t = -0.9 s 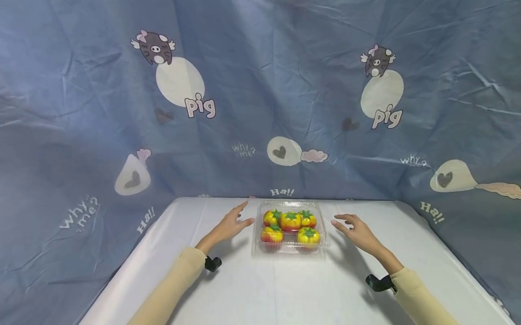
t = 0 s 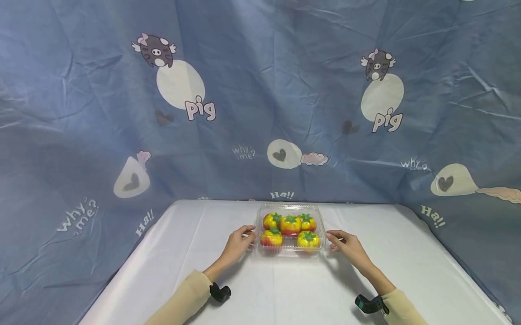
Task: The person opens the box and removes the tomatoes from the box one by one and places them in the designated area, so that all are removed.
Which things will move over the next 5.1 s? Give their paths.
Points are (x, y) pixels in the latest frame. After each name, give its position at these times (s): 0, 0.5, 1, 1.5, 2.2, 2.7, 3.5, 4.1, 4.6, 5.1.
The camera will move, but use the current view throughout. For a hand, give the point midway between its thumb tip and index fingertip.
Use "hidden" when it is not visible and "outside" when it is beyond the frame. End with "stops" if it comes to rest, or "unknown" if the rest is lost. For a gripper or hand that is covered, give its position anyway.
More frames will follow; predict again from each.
left hand: (250, 230) (250, 232) (251, 234) (255, 240) (257, 246) (264, 253) (266, 249) (265, 245) (264, 244) (258, 239)
right hand: (321, 233) (321, 233) (319, 235) (319, 240) (322, 245) (320, 242) (325, 215) (319, 203) (315, 205) (316, 213)

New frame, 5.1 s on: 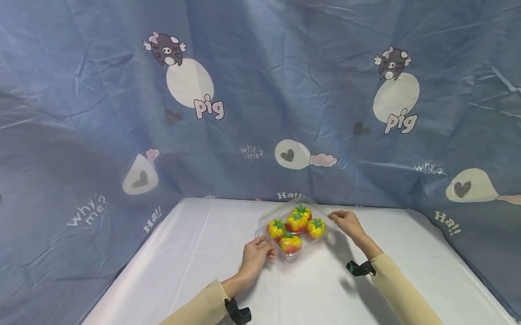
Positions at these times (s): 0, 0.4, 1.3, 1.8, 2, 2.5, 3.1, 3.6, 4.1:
clear plastic clamshell box: (296, 229) (297, 232) (298, 237) (298, 239) (296, 240) (294, 238) (294, 238) (299, 240) (296, 235)
right hand: (324, 215) (326, 226) (328, 240) (325, 244) (325, 243) (328, 243) (328, 238) (332, 246) (328, 245)

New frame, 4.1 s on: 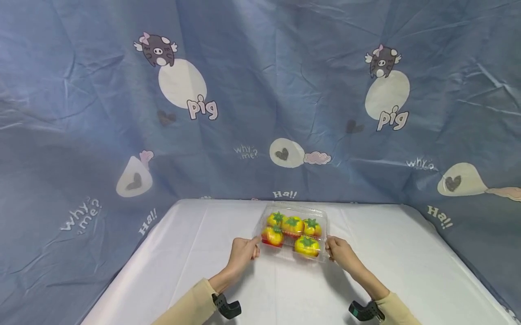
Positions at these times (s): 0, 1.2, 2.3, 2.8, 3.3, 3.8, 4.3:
left hand: (256, 247) (249, 234) (251, 217) (248, 204) (248, 210) (249, 219) (249, 224)
right hand: (323, 242) (326, 232) (327, 217) (326, 209) (324, 215) (325, 219) (322, 222)

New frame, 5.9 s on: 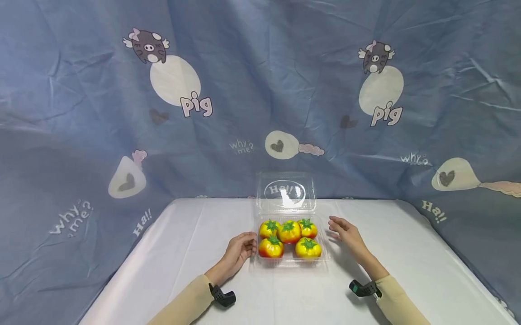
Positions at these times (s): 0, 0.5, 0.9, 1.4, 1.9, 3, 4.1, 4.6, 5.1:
right hand: (325, 220) (326, 216) (319, 214) (306, 219) (297, 223) (287, 228) (285, 231) (285, 231) (289, 229)

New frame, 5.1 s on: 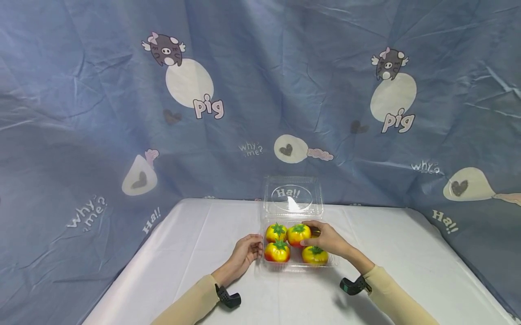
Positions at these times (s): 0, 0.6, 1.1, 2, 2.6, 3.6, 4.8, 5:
yellow-red tomato: (299, 235) (309, 231) (315, 228) (328, 226) (342, 222) (356, 220) (357, 226) (356, 227)
right hand: (296, 233) (306, 227) (313, 226) (326, 223) (339, 220) (354, 218) (355, 224) (355, 225)

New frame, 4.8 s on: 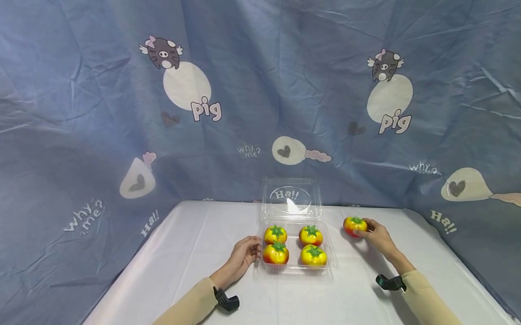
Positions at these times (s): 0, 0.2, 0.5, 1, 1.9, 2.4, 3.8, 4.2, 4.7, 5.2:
right hand: (353, 225) (353, 226) (352, 227) (353, 228) (353, 228) (355, 226) (360, 218) (357, 214) (350, 213) (343, 216)

